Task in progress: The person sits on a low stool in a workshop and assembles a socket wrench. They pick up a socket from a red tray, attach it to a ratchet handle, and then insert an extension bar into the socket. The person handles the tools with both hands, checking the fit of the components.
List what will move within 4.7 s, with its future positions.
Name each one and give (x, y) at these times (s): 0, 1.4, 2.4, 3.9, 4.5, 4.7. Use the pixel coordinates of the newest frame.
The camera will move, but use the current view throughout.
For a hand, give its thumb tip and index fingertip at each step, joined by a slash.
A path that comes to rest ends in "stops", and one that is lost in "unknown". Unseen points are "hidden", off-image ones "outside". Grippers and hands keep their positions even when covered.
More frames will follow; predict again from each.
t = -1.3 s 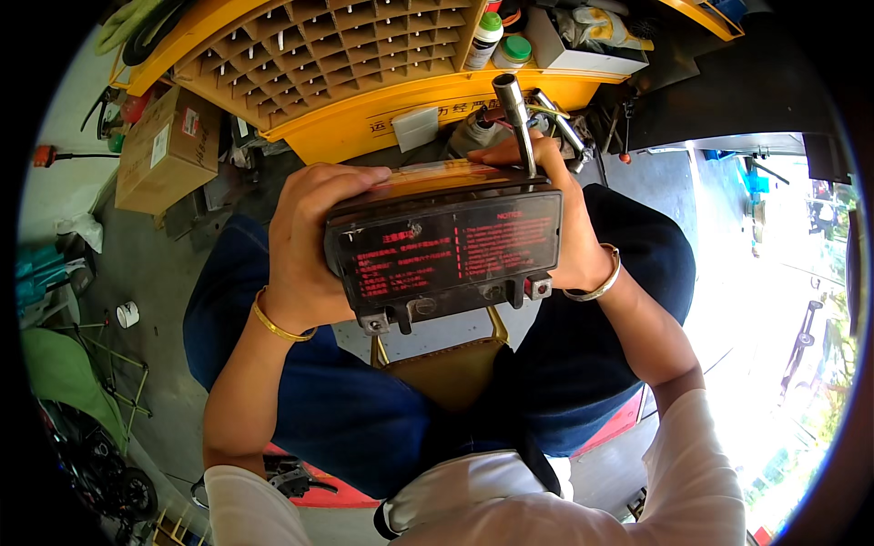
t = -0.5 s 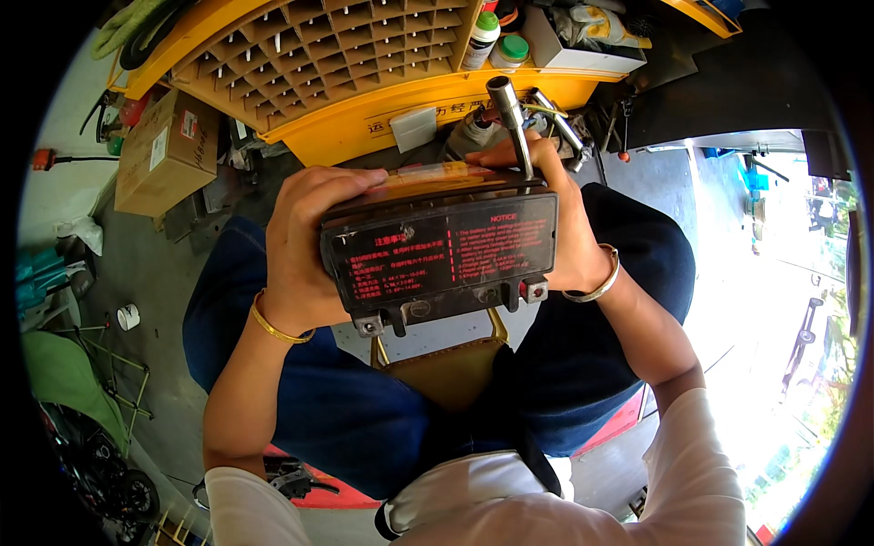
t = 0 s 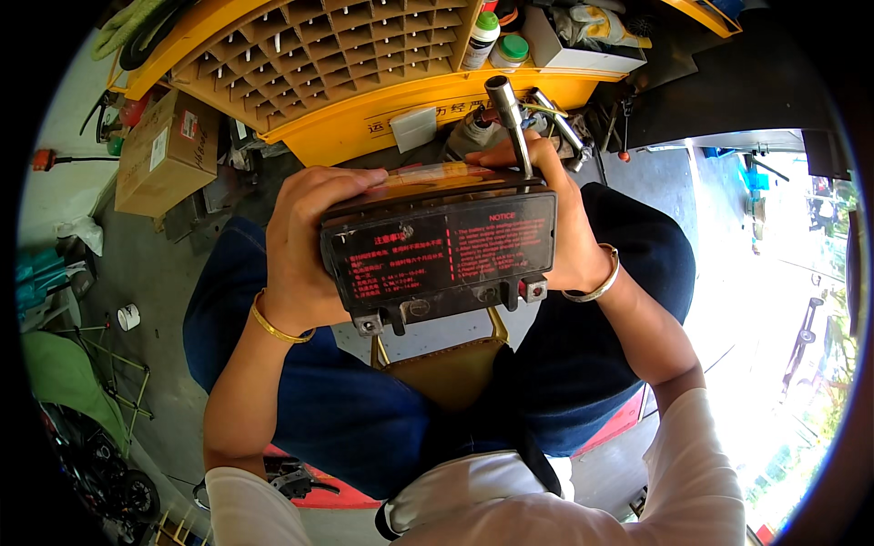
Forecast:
right hand: (481, 239)/(499, 167) (480, 243)/(500, 167) (481, 244)/(501, 168) (490, 250)/(510, 170) (484, 249)/(512, 170) (490, 247)/(516, 178)

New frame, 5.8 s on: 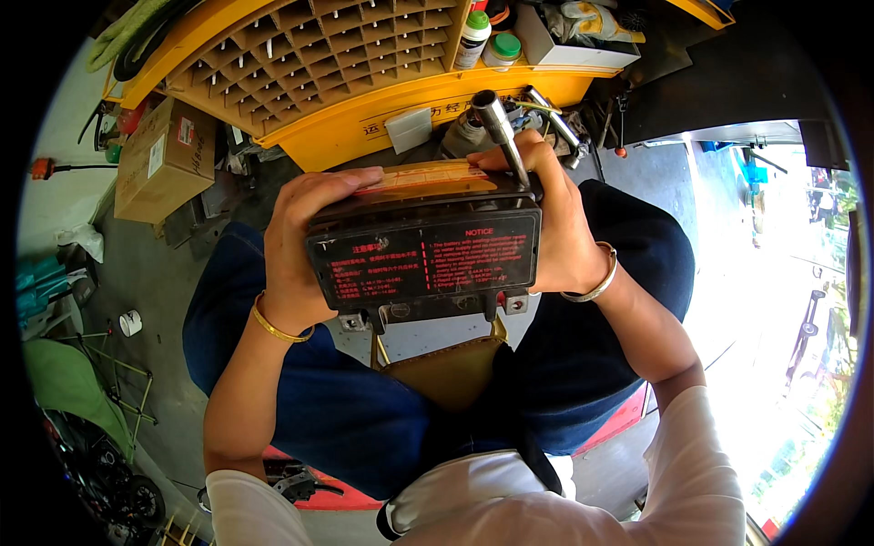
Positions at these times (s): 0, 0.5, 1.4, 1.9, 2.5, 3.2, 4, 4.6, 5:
black motorcycle battery: (425, 247) (423, 245) (424, 244) (421, 242) (412, 209) (411, 256) (408, 260) (404, 274) (407, 302)
black-handled socket driver: (523, 182) (523, 181) (523, 181) (522, 182) (510, 172) (504, 193) (505, 195) (442, 242) (430, 272)
chrome socket: (492, 115) (491, 114) (489, 114) (487, 114) (469, 98) (468, 130) (472, 134) (384, 220) (379, 264)
left hand: (392, 255)/(353, 185) (390, 252)/(353, 182) (389, 250)/(353, 182) (390, 250)/(352, 181) (408, 288)/(369, 183) (382, 272)/(341, 199) (385, 283)/(344, 198) (399, 316)/(357, 217) (401, 331)/(381, 255)
right hand: (470, 251)/(497, 160) (486, 244)/(504, 174) (481, 248)/(504, 171) (481, 246)/(501, 171) (466, 272)/(496, 170) (457, 275)/(481, 180) (462, 270)/(483, 184) (451, 297)/(447, 238) (447, 313)/(434, 267)

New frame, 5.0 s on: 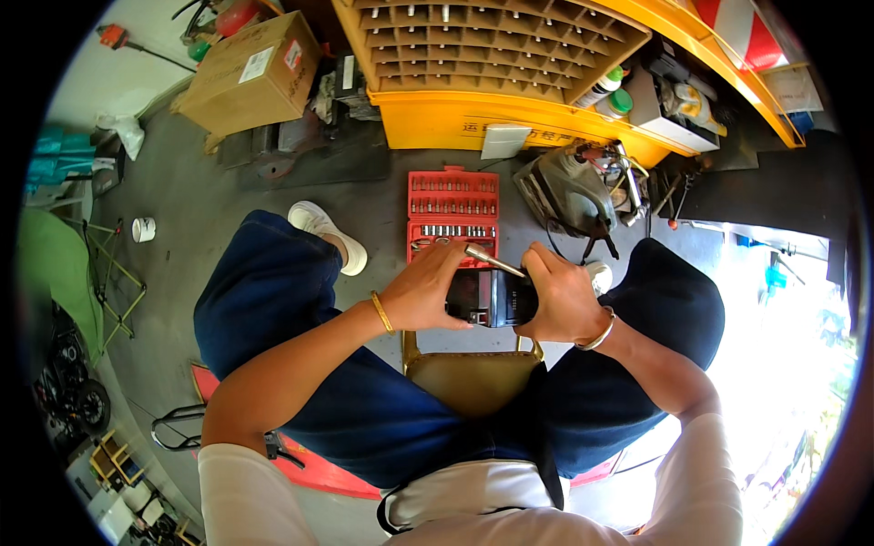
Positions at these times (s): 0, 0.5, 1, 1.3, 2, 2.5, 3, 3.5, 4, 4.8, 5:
black motorcycle battery: (489, 296) (469, 284) (411, 259) (372, 199) (360, 141) (357, 133) (363, 135) (360, 138) (375, 134) stops
black-handled socket driver: (523, 276) (508, 256) (534, 231) (556, 251) (565, 244) (572, 245) (568, 250) (567, 252) (579, 256) (577, 300) (577, 300)
chrome socket: (477, 253) (466, 231) (501, 197) (522, 216) (530, 207) (538, 209) (534, 215) (534, 215) (561, 233) (566, 286) (564, 284)
left hand: (467, 323)/(477, 246) (457, 316)/(454, 252) (402, 281)/(373, 245) (370, 213)/(339, 190) (373, 154)/(334, 145) (373, 146)/(336, 135) (379, 145)/(343, 134) (378, 142)/(328, 133) (389, 162)/(383, 168) (486, 146)/(488, 123) (484, 143)/(488, 134)
right hand: (523, 318)/(532, 272) (501, 309)/(512, 256) (510, 286)/(529, 218) (534, 290)/(550, 236) (548, 272)/(562, 229) (556, 272)/(569, 231) (554, 278)/(566, 236) (554, 282)/(566, 240) (586, 274)/(588, 263) (589, 321)/(590, 313) (589, 321)/(590, 312)

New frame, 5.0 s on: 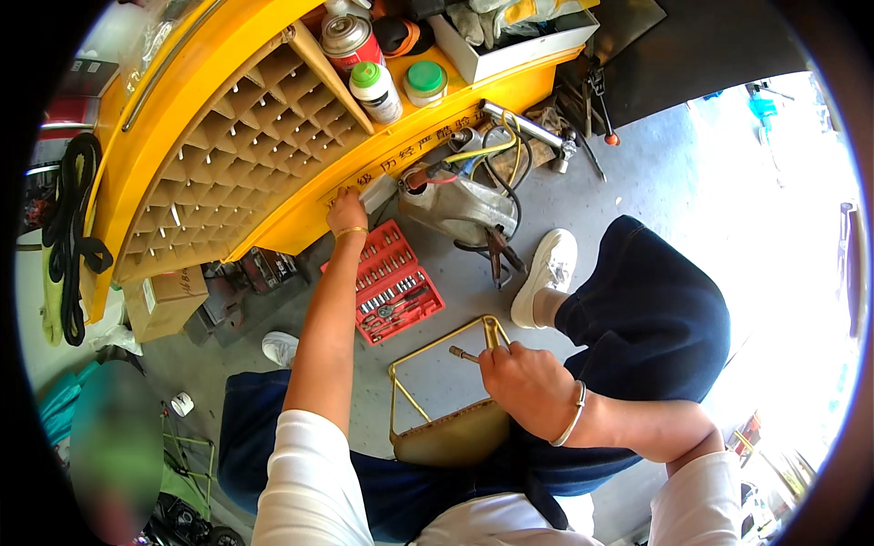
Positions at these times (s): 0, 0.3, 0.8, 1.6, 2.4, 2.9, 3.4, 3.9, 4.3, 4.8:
black-handled socket driver: (481, 360) (476, 343) (444, 294) (419, 290) (423, 272) (423, 281) (432, 249) (464, 321) (464, 325) (464, 330)
chrome socket: (457, 352) (447, 336) (385, 253) (352, 231) (366, 202) (378, 233) (397, 203) hidden hidden hidden
white foam pouch: (376, 194) (362, 208) (330, 340) (344, 318) (316, 310) (367, 364) (391, 344) (412, 345) (424, 345) (391, 382)
left hand: (359, 201)/(356, 189) (331, 228)/(335, 219) (289, 362)/(275, 352) (342, 357)/(331, 338) (292, 340)/(275, 352) (349, 407)/(352, 427) (345, 402)/(362, 415) (399, 404)/(407, 417) (405, 394)/(436, 402) (399, 386)/(405, 392)
right hand: (506, 375)/(502, 367) (505, 356)/(500, 346) (431, 321)/(442, 302) (396, 321)/(413, 305) (395, 308)/(404, 281) (404, 301)/(400, 285) (414, 260)/(410, 260) (410, 283)/(395, 289) (406, 296)/(385, 305) (414, 307)/(402, 307)

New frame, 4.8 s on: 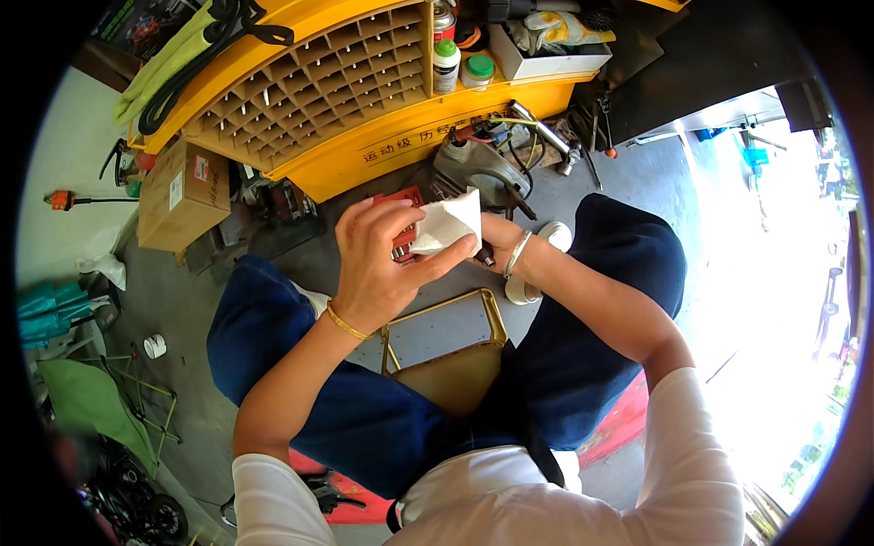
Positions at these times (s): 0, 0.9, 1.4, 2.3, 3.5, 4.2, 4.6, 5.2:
black-handled socket driver: (483, 251) (479, 224) (490, 231) (480, 228) (435, 252) (422, 251) (413, 237) (433, 264)
chrome socket: hidden (467, 185) (476, 189) (468, 189) (408, 237) (425, 290) (383, 214) (393, 226)
white foam pouch: (448, 225) (354, 216) (409, 168) (416, 156) stops
left hand: (440, 254)/(454, 240) (324, 222)/(322, 224) (380, 177)/(381, 180) (393, 159)/(391, 165) (421, 266)/(410, 220) (421, 301)/(422, 269) (384, 232)/(386, 214) (392, 240)/(400, 227)
right hand: (446, 224)/(434, 224) (462, 211)/(461, 219) (477, 223)/(475, 230) (465, 219)/(462, 227) (422, 273)/(417, 237) (422, 256)/(395, 235) (407, 266)/(420, 235) (429, 288)/(454, 271)

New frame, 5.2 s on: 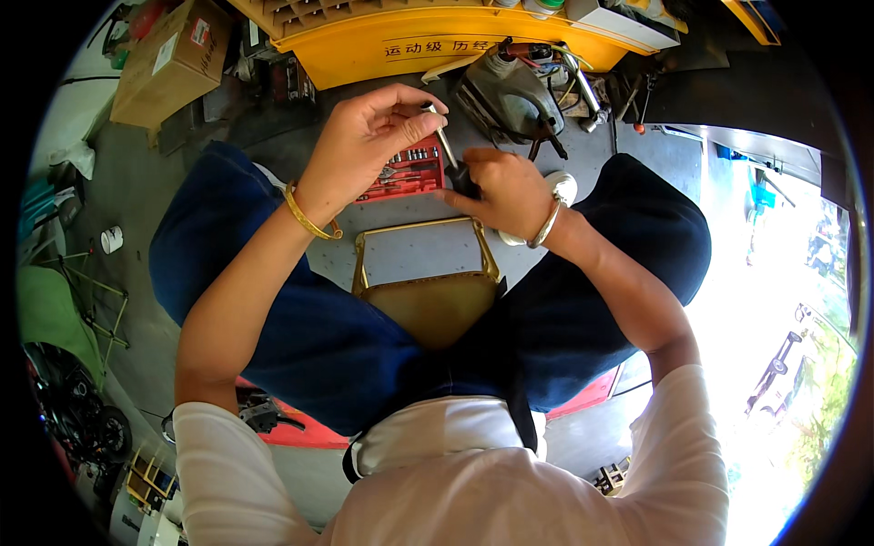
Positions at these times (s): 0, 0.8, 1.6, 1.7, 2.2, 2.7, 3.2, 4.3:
black-handled socket driver: (456, 169) (466, 232) (472, 273) (474, 271) stops
chrome socket: (429, 111) (327, 81) (388, 165) (388, 165) (395, 161) hidden hidden hidden
left hand: (433, 121)/(443, 111) (322, 81)/(332, 79) (398, 173)/(387, 171) (399, 170)/(389, 168) (403, 167)/(394, 167) (407, 165)/(396, 166) (408, 165)/(396, 165) (402, 158)/(406, 149)
right hand: (447, 195)/(477, 183) (464, 255)/(489, 250) (481, 285)/(492, 273) (482, 283)/(493, 271) (486, 283)/(496, 266) unknown

